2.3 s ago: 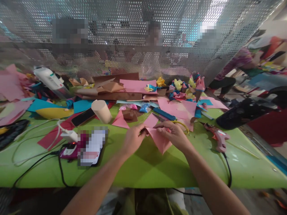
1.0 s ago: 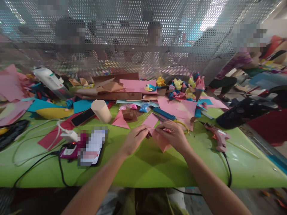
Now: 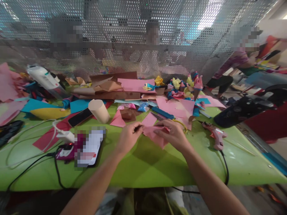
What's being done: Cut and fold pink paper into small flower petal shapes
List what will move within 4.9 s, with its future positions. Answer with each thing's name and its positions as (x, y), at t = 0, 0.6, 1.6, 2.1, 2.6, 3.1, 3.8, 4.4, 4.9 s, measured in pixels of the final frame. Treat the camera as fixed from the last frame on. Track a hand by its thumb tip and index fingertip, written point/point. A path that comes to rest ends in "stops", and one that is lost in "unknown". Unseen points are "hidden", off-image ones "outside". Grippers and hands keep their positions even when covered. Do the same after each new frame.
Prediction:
pink paper sheet with folds: (155, 135) (155, 134) (155, 136) (149, 116) (157, 114) (157, 116) (154, 120) (154, 134) (157, 135)
left hand: (144, 127)/(145, 131) (145, 128)/(146, 129) (147, 131)/(148, 135) (139, 120)/(139, 126) (153, 132)/(152, 132) (150, 128)/(151, 133) (147, 128)/(146, 135) (149, 135)/(150, 140) (149, 133)/(148, 136)
right hand: (153, 130)/(154, 129) (156, 128)/(158, 131) (156, 128)/(156, 132) (161, 123)/(161, 122) (153, 126)/(156, 125) (151, 128)/(153, 130) (161, 121)/(168, 117) (152, 129)/(152, 132) (156, 126)/(157, 129)

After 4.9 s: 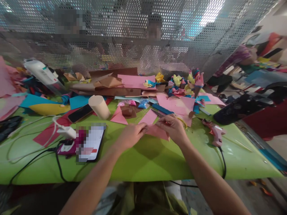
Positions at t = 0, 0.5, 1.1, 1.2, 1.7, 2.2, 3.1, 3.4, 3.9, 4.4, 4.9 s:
pink paper sheet with folds: (157, 131) (157, 132) (156, 133) (156, 133) (153, 120) (155, 122) (151, 126) (149, 126) (150, 128) (151, 123) (151, 123)
left hand: (149, 129)/(149, 132) (147, 128)/(146, 134) (150, 128)/(152, 131) (151, 128)/(152, 131) (143, 119)/(145, 118) (143, 120)/(148, 120) (144, 121)/(146, 118) (142, 121)/(145, 116) (142, 123)/(148, 114) (146, 124)/(150, 115) (149, 125)/(154, 119)
right hand: (157, 122)/(157, 126) (159, 121)/(159, 125) (155, 123)/(153, 126) (156, 122)/(153, 123) (158, 121)/(159, 112) (166, 120)/(159, 112) (154, 128)/(151, 127) (150, 132)/(147, 121) (150, 129)/(150, 121) (153, 125)/(152, 122) (152, 125)/(150, 125)

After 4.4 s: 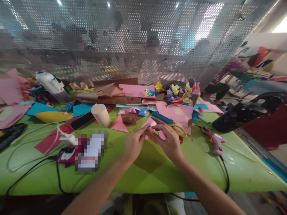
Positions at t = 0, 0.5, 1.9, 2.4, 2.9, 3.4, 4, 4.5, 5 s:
pink paper sheet with folds: (152, 131) (151, 131) (145, 130) (147, 132) (145, 132) (146, 133) (147, 135) (146, 135) (149, 139)
left hand: (146, 132)/(150, 123) (150, 133)/(154, 127) (140, 124)/(139, 125) (143, 127)/(142, 128) (139, 124)/(140, 127) (139, 125)/(140, 127) (143, 128)/(144, 130) (145, 129)/(145, 132) (150, 134)/(149, 136)
right hand: (153, 133)/(152, 130) (152, 132)/(150, 132) (155, 130)/(154, 125) (157, 132)/(154, 129) (163, 124)/(158, 125) (160, 125)/(161, 130) (151, 133)/(151, 133) (151, 133)/(151, 136) (150, 134)/(149, 137)

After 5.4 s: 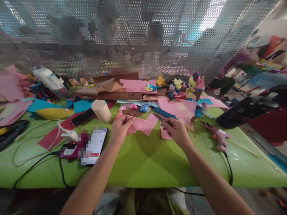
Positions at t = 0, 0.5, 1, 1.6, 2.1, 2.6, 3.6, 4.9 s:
pink paper sheet with folds: (140, 125) (146, 127) (151, 131) (152, 135) (149, 129) (148, 132) (148, 126) (150, 127)
left hand: (135, 118)/(133, 123) (150, 130)/(146, 129) (150, 133)/(147, 134) (145, 125)/(143, 130) (150, 128)/(147, 131) (149, 128)/(149, 127) (151, 128)/(149, 129) (152, 130)/(148, 132)
right hand: (161, 123)/(163, 128) (154, 128)/(156, 132) (153, 129)/(156, 133) (155, 128)/(158, 130) (153, 130)/(156, 128) (156, 130)/(156, 128) (160, 123)/(156, 124) (159, 126)/(158, 127)

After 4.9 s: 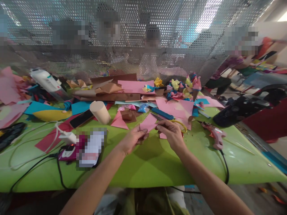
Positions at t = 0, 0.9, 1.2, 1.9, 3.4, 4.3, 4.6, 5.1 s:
pink paper sheet with folds: (148, 127) (148, 126) (149, 129) (152, 128) (149, 132) (154, 131) (152, 135) (154, 136)
left hand: (150, 130)/(147, 132) (146, 129)/(144, 133) (146, 131)/(143, 136) (150, 128)/(149, 131) (149, 134)/(151, 137) (149, 130)/(150, 132) (152, 135)/(150, 138) (150, 139)/(147, 141)
right hand: (157, 126)/(156, 127) (153, 127)/(158, 131) (151, 131)/(151, 130) (154, 126)/(155, 129) (150, 131)/(151, 130) (154, 128)/(156, 127) (152, 132)/(154, 133) (150, 141)/(151, 143)

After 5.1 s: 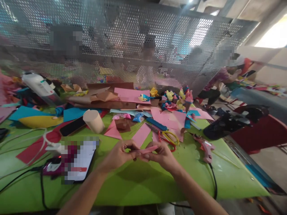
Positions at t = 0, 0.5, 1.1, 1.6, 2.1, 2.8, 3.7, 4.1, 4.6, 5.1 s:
pink paper sheet with folds: (148, 150) (146, 160) (147, 148) (155, 137) (155, 135) (157, 138) (153, 138) (152, 136) (151, 142) (150, 142)
folded pink paper triangle: (113, 131) (113, 131) (113, 131) (116, 133) (119, 139) hidden (139, 135) (140, 135) (144, 139) (142, 141)
left hand: (143, 154)/(140, 155) (140, 159)/(138, 165) (140, 151)/(138, 160) (115, 134)/(112, 122) (119, 137)/(121, 139) unknown
right hand: (143, 156)/(144, 157) (139, 167)/(139, 171) (146, 154)/(145, 156) (154, 141)/(155, 144) (155, 139)/(155, 140) (155, 140)/(157, 138) (153, 140)/(154, 139) (152, 141)/(155, 140) (154, 144)/(148, 145) (153, 144)/(147, 145)

